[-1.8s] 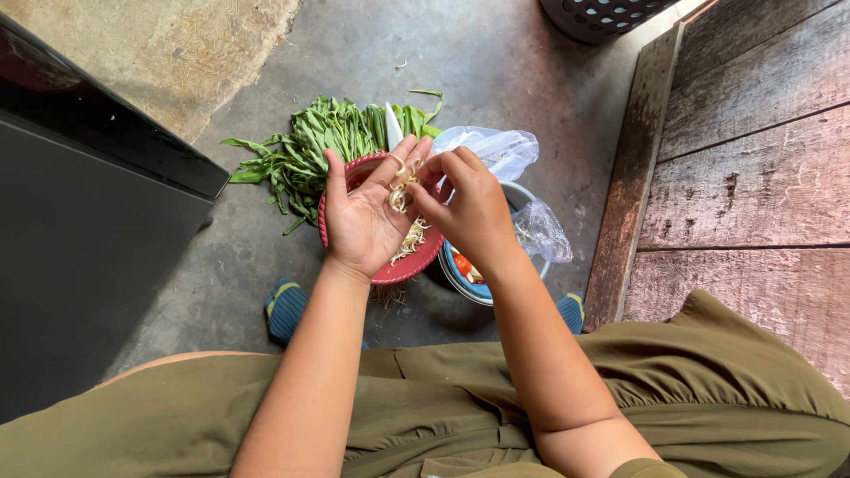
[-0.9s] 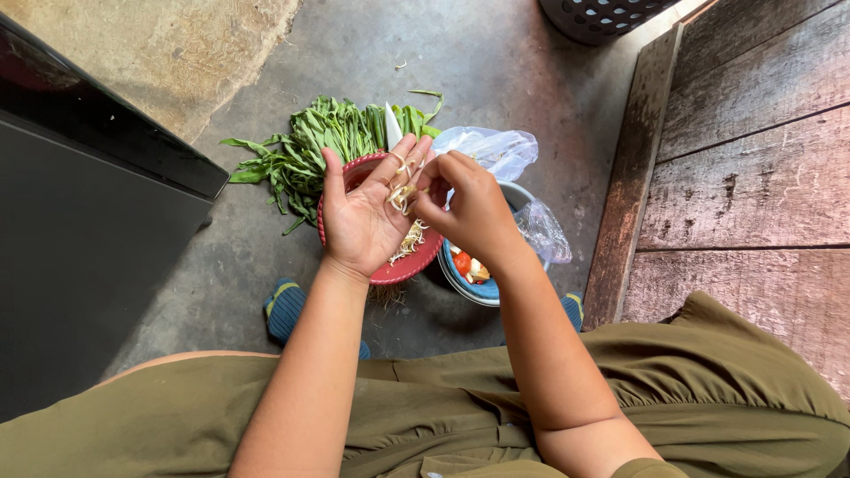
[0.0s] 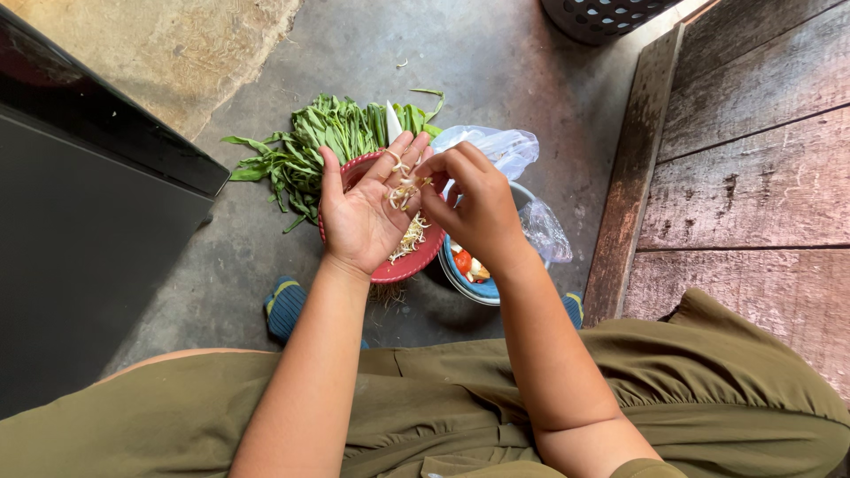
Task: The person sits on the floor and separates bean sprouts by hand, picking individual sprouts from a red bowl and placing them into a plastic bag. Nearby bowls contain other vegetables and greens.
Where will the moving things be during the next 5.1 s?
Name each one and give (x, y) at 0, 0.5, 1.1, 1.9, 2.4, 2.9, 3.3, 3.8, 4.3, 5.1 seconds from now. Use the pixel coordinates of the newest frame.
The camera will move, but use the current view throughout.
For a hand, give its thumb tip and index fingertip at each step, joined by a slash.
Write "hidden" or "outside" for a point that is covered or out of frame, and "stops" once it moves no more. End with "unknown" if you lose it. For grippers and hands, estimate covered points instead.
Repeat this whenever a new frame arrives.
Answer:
small clear plastic bag: (545, 234) (545, 234) (545, 234) (545, 234) (545, 234) (545, 234) (545, 234) (545, 234) (545, 234) (522, 235)
small bunch of bean sprouts: (402, 186) (375, 174) (397, 178) (385, 172) (402, 170) (398, 172) (358, 167) (455, 186) hidden hidden
left hand: (316, 148)/(413, 134) (290, 146)/(379, 119) (315, 147)/(408, 130) (303, 145)/(397, 124) (321, 148)/(415, 130) (314, 149)/(404, 128) (298, 151)/(358, 127) (432, 154)/(463, 168) (447, 168)/(450, 180) (489, 196)/(490, 193)
right hand: (426, 186)/(425, 174) (418, 205)/(430, 191) (418, 190)/(422, 179) (426, 201)/(433, 187) (402, 207)/(417, 192) (416, 197)/(424, 195) (431, 214)/(429, 203) (520, 185)/(518, 181) (495, 202)/(492, 173) (496, 246)/(499, 224)

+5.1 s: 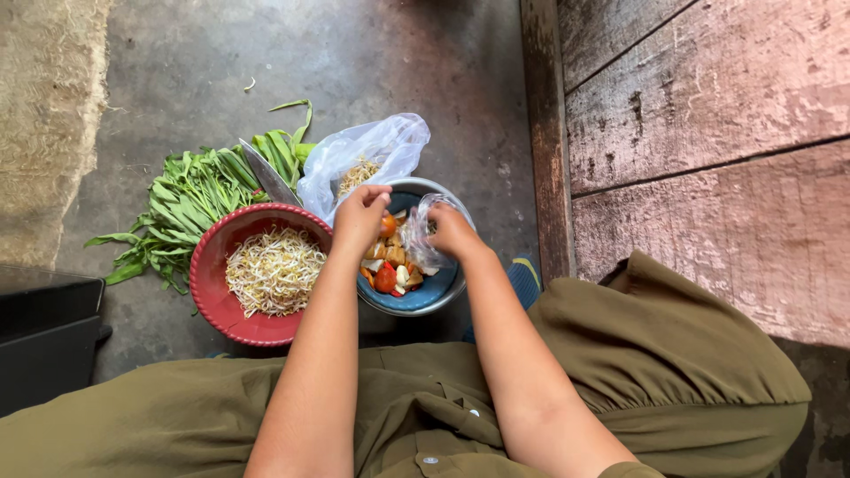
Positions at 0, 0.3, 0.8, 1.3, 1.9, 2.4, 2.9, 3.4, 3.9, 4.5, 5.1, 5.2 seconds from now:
small clear plastic bag: (430, 231) (438, 212) (443, 213) (426, 223) (450, 224) (455, 242) stops
handful of bean sprouts: hidden hidden hidden hidden (448, 218) (430, 202) (429, 199) (371, 210) (259, 275) (217, 281) (295, 260) (290, 264)
left hand: (387, 197)/(390, 190) (398, 202)/(394, 196) (414, 192)/(416, 190) (399, 216)/(387, 197) (388, 186)/(409, 182) (413, 172)/(447, 170) (414, 161)/(450, 160) (341, 173)/(383, 151) (213, 243)/(257, 210) (164, 252)/(209, 217) (252, 225)/(302, 200) (251, 227)/(303, 203)
right hand: (421, 239)/(416, 215) (444, 195)/(426, 189) (451, 183)/(421, 197) (423, 210)/(417, 209) (453, 213)/(453, 202) (419, 213)/(420, 199) (457, 183)/(439, 172) (402, 225)/(413, 205) (290, 247)/(286, 244) (309, 209)/(311, 202) (327, 241)/(303, 225) (316, 254)/(299, 237)

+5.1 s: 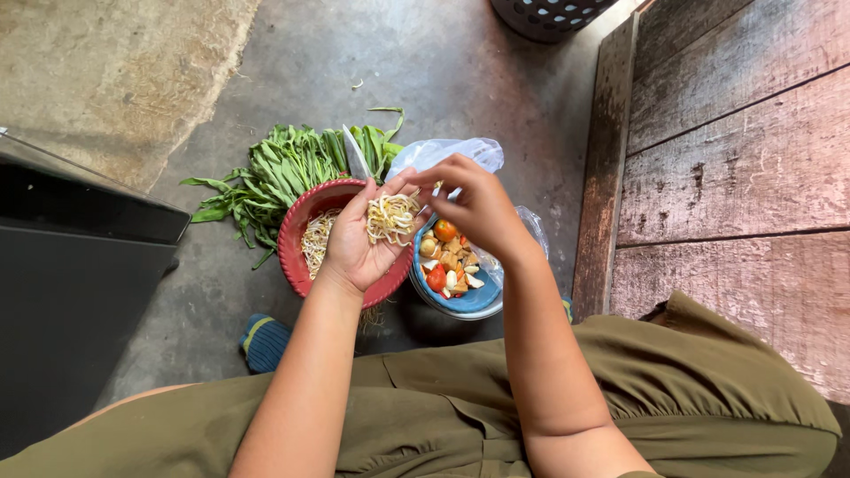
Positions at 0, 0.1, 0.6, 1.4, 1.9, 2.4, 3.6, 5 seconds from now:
handful of bean sprouts: (392, 218) (392, 217) (356, 218) (326, 212) (334, 214) (331, 213) (327, 212) (349, 225)
left hand: (369, 178)/(411, 169) (372, 177)/(417, 168) (328, 180)/(377, 167) (293, 178)/(341, 158) (301, 180)/(348, 159) (294, 180)/(339, 157) (293, 179)/(337, 158) (315, 183)/(371, 174)
right hand: (433, 202)/(419, 183) (426, 207)/(417, 189) (405, 193)/(389, 185) (364, 226)/(368, 217) (371, 216)/(370, 204) (385, 217)/(373, 212) (367, 212)/(369, 191) (379, 207)/(376, 194)

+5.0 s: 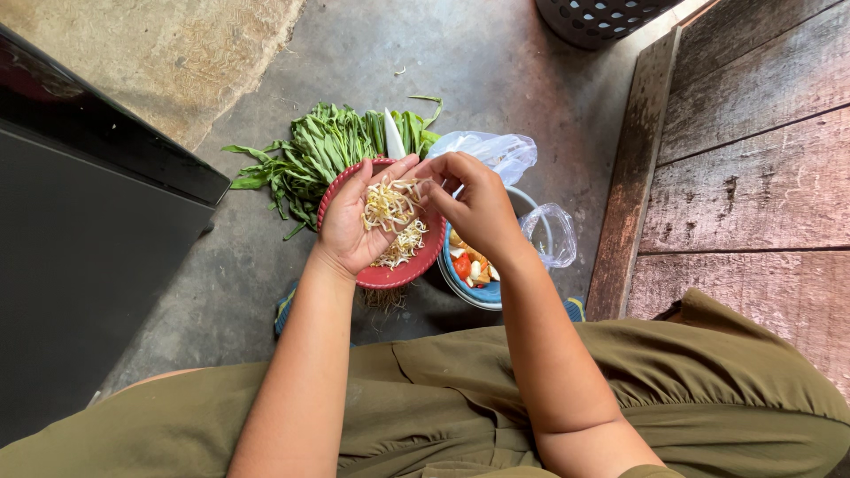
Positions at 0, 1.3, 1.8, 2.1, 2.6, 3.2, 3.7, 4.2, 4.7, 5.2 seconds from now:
handful of bean sprouts: (390, 203) (380, 194) (381, 194) (369, 187) (372, 183) (382, 183) (380, 184) (382, 184) (389, 190) (400, 201)
left hand: (364, 158)/(416, 157) (348, 155)/(400, 144) (349, 156)/(400, 144) (337, 155)/(382, 137) (325, 153)/(376, 128) (311, 155)/(388, 128) (307, 155)/(387, 129) (305, 157)/(388, 130) (317, 147)/(408, 138) (338, 152)/(427, 152)
right hand: (427, 186)/(424, 174) (396, 214)/(400, 198) (417, 197)/(417, 186) (429, 210)/(427, 205) (400, 208)/(410, 202) (400, 206)/(410, 197) (411, 198)/(412, 203) (399, 220)/(396, 209) (429, 196)/(433, 188) (443, 179)/(447, 169)

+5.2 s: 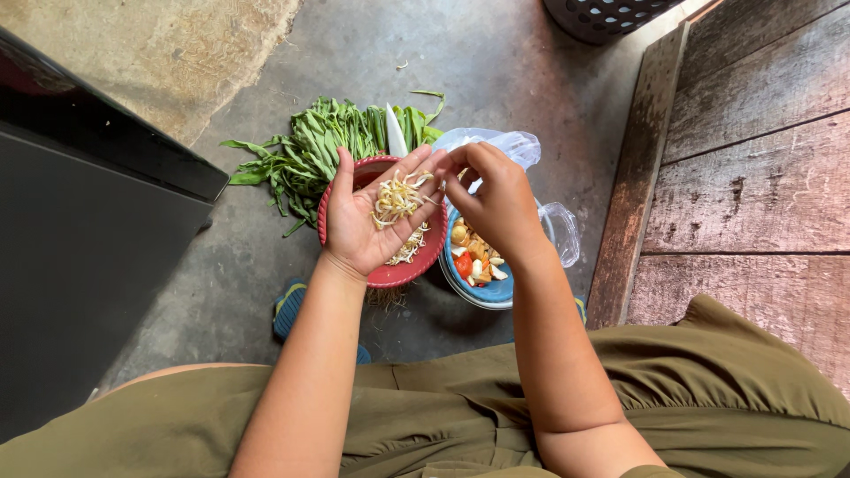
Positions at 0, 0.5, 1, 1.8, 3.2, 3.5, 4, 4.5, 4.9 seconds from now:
left hand: (337, 147)/(427, 148) (334, 145)/(426, 144) (360, 148)/(430, 150) (397, 166)/(416, 158) (334, 140)/(424, 140) (338, 141)/(428, 143) (341, 142)/(428, 143) (329, 140)/(420, 137) (334, 141)/(423, 140)
right hand: (443, 175)/(448, 165) (434, 181)/(442, 173) (438, 179)/(444, 175) (440, 172)/(441, 166) (438, 172)/(438, 165) (437, 173)/(439, 162) (440, 171)/(436, 157) (432, 198)/(411, 193) (436, 173)/(432, 156)

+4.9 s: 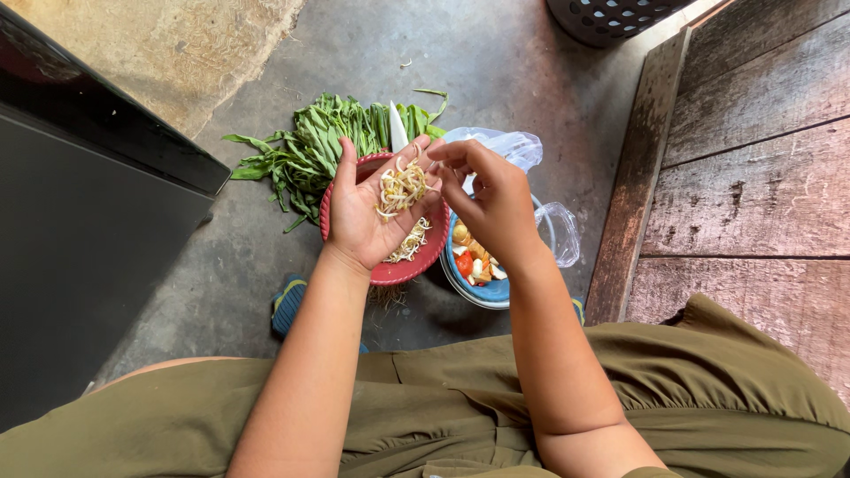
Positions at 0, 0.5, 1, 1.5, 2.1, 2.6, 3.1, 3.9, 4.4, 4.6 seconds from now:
handful of bean sprouts: (401, 187) (400, 188) (401, 188) (402, 193) (403, 191) (406, 193) (403, 207) (410, 197) (420, 211) (418, 214)
left hand: (338, 137)/(427, 138) (339, 137)/(428, 137) (341, 138)/(431, 139) (349, 137)/(438, 141) (346, 139)/(435, 141) (349, 141)/(435, 145) (358, 143)/(439, 151) (356, 142)/(438, 148) (380, 150)/(445, 182) (383, 152)/(447, 180)
right hand: (442, 172)/(438, 154) (424, 208)/(419, 190) (427, 213)/(414, 196) (426, 196)/(428, 185) (425, 202)/(419, 189) (424, 183)/(427, 172) (411, 195)/(417, 180) (428, 184)/(436, 176) (426, 192)/(420, 173) (422, 204)/(421, 187)

